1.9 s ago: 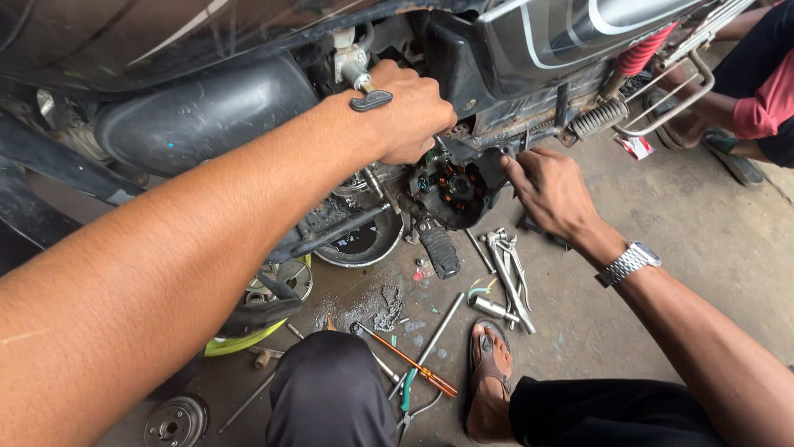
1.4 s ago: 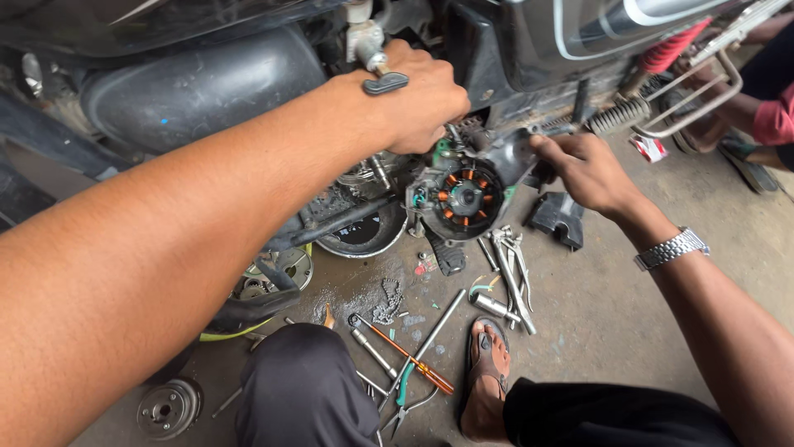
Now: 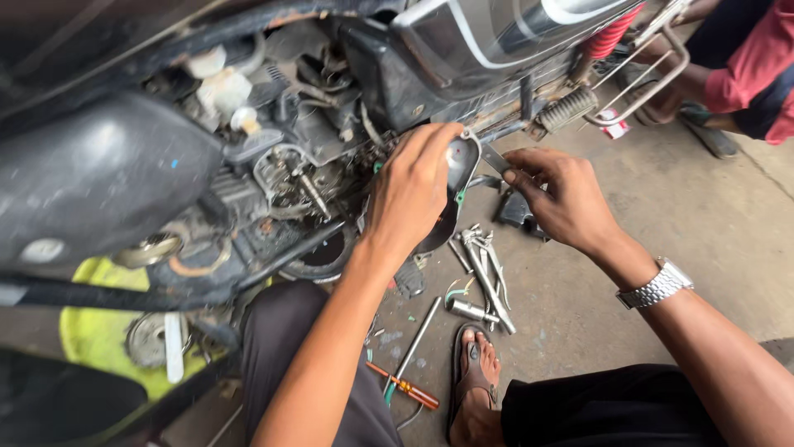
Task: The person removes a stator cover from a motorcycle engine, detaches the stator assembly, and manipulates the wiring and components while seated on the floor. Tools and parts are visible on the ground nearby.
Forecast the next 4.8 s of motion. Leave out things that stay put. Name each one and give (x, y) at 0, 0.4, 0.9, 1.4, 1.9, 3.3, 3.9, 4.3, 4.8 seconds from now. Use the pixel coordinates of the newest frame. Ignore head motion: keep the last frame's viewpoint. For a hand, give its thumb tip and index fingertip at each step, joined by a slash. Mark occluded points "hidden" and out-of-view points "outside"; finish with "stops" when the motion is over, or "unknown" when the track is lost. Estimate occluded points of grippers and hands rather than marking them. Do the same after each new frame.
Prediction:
stator cover with copper coils: (448, 194) (455, 198) (462, 206) (464, 207) (462, 207) (468, 206) stops
small flat metal scraper blade: (496, 161) (477, 171) (492, 167) (482, 195) (478, 195) (479, 191) (489, 177) (477, 194) (477, 190)
left hand: (440, 152)/(454, 122) (441, 154)/(459, 124) (451, 150)/(468, 118) (446, 154)/(471, 123) (445, 157)/(470, 122) (447, 152)/(472, 113) (454, 151)/(475, 109) (454, 151)/(475, 111) (458, 147)/(478, 118)
right hand: (509, 179)/(505, 159) (500, 187)/(493, 171) (504, 190)/(499, 174) (506, 191)/(496, 185) (499, 203)/(491, 192) (501, 198)/(496, 192) (502, 190)/(497, 183) (504, 200)/(498, 193) (496, 205)/(493, 194)

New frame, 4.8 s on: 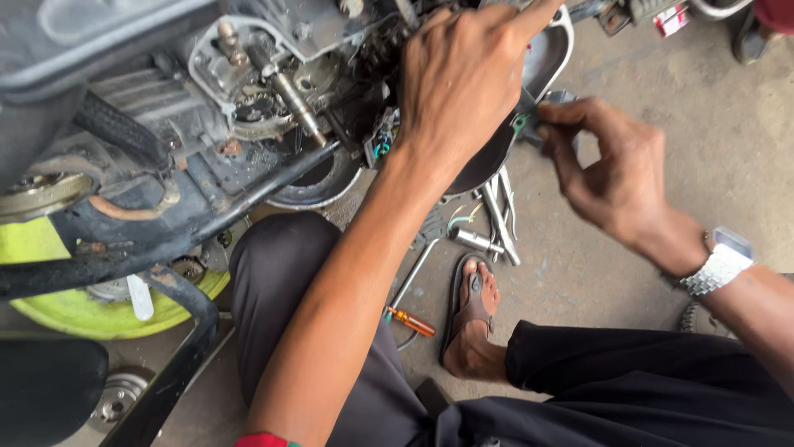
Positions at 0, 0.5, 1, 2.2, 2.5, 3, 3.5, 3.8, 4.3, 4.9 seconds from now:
stator cover with copper coils: (507, 120) (510, 118) (510, 115) (515, 79) (510, 94) (480, 92) (480, 90) (495, 107) (490, 109) (497, 121)
small flat metal scraper blade: (528, 104) (531, 104) (538, 90) (593, 48) (581, 60) (534, 95) (526, 99) (527, 96) (520, 97) (524, 109)
left hand: (514, 34)/outside (509, 33)/outside (510, 32)/outside (526, 124)/(526, 112) (530, 139)/(530, 149) (513, 202)/(510, 195) (513, 175)/(506, 171) (467, 89)/(501, 25) (458, 82)/(510, 23) (488, 114)/(517, 90)
right hand: (552, 129)/(552, 113) (546, 128)/(548, 115) (553, 113)/(558, 111) (613, 68)/(621, 56) (596, 80)/(607, 59) (552, 115)/(559, 93) (543, 120)/(542, 100) (542, 118)/(545, 109) (545, 113)/(539, 108) (551, 121)/(546, 111)

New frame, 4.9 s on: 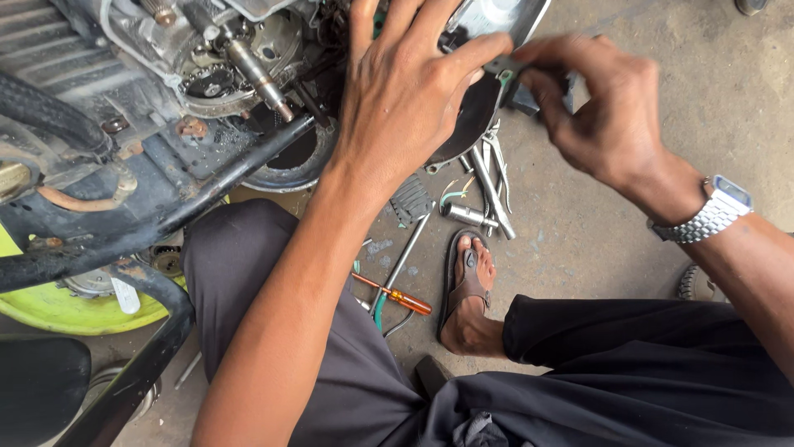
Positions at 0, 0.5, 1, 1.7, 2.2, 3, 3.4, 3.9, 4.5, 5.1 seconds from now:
stator cover with copper coils: (478, 81) (470, 51) (481, 72) (471, 75) (469, 76) (470, 65) (470, 68) (470, 77) stops
small flat metal scraper blade: (507, 66) (494, 99) (522, 40) (511, 60) (516, 56) (494, 90) (507, 89) (481, 128) (479, 142) (484, 134)
left hand: (468, 73)/(498, 43) (480, 99)/(475, 86) (466, 72)/(509, 6) (439, 67)/outside (438, 62)/outside (432, 49)/outside (435, 46)/outside (445, 50)/outside (444, 50)/(470, 1) (442, 50)/outside
right hand: (538, 78)/(532, 66) (518, 109)/(516, 94) (554, 55)/(542, 45) (551, 68)/(534, 64) (551, 69)/(529, 66) (516, 107)/(500, 100) (539, 103)/(526, 86) (500, 148)/(499, 123) (479, 169)/(480, 147) (482, 167)/(483, 145)

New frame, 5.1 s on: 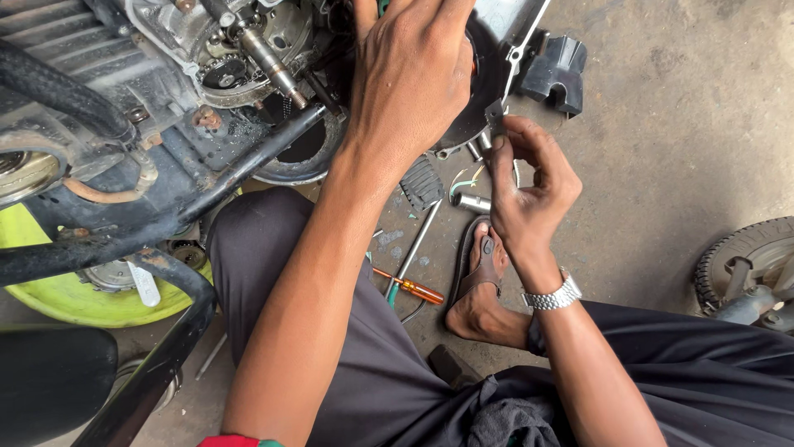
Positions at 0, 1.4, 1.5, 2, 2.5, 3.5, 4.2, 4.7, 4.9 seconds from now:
small flat metal scraper blade: (495, 118) (470, 126) (450, 148) (450, 147) (449, 148) (434, 162) (454, 148) (447, 157) (458, 153)
right hand: (494, 151)/(495, 130) (474, 161)/(474, 139) (468, 164)/(469, 142) (468, 160)/(471, 138) (467, 165)/(468, 142) (454, 173)/(451, 150) (469, 167)/(467, 142) (464, 174)/(462, 149) (466, 175)/(464, 149)

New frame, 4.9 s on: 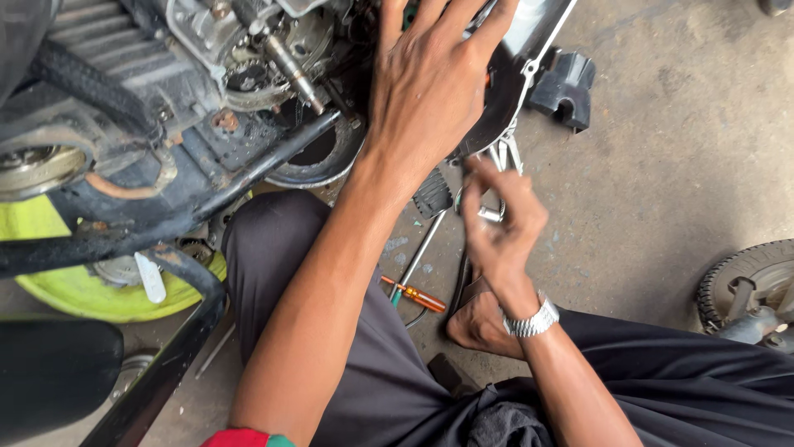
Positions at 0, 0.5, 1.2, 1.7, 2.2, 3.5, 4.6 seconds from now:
stator cover with copper coils: (498, 71) (499, 66) (499, 66) (473, 54) (467, 50) (469, 60) (469, 60)
small flat metal scraper blade: (466, 165) (474, 168) (459, 178) (590, 133) (570, 161) (540, 184) hidden
left hand: (477, 59)/outside (469, 49)/outside (469, 42)/outside (586, 167)/(627, 66) (572, 170)/(623, 42) (546, 123)/(591, 105) (342, 77)/(344, 51)
right hand: (474, 187)/(472, 162) (478, 181)/(474, 164) (476, 196)/(476, 173) (574, 166)/(593, 137) (559, 183)/(574, 160) (546, 186)/(540, 156) (487, 119)/(486, 141)

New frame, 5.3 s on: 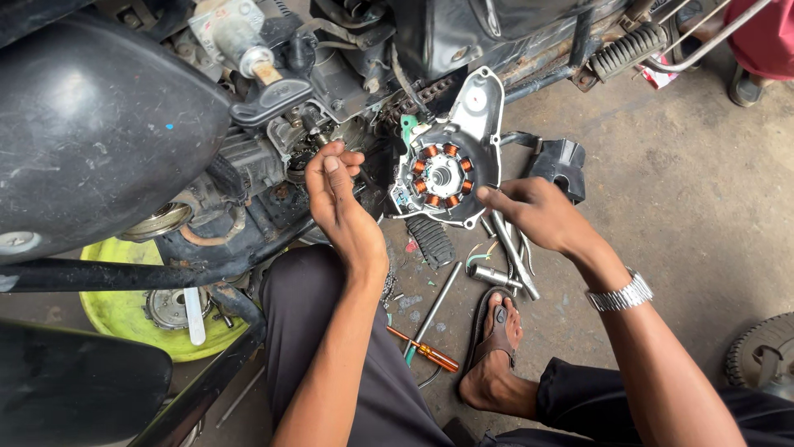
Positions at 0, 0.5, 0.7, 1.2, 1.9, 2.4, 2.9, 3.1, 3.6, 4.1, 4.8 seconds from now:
small flat metal scraper blade: hidden (477, 161) (442, 152) (409, 157) (402, 165) (391, 186) (398, 209) (407, 209) (487, 248) (459, 251) (465, 201)
left hand: (329, 161)/(341, 144) (326, 162)/(333, 146) (327, 159)/(332, 144) (331, 155)/(339, 141) (336, 154)/(341, 141) (335, 153)/(341, 140) (332, 153)/(340, 139) (332, 153)/(340, 139) (333, 155)/(339, 142) (329, 156)/(335, 141) (358, 149)/(362, 137)
right hand: (483, 195)/(495, 213) (486, 176)/(474, 165) (448, 164)/(440, 150) (422, 168)/(421, 151) (415, 178)/(413, 167) (406, 194)/(403, 185) (417, 211)/(413, 200) (423, 213)/(417, 195) (491, 258)/(489, 253) (460, 270)/(466, 258) (464, 223)/(469, 214)

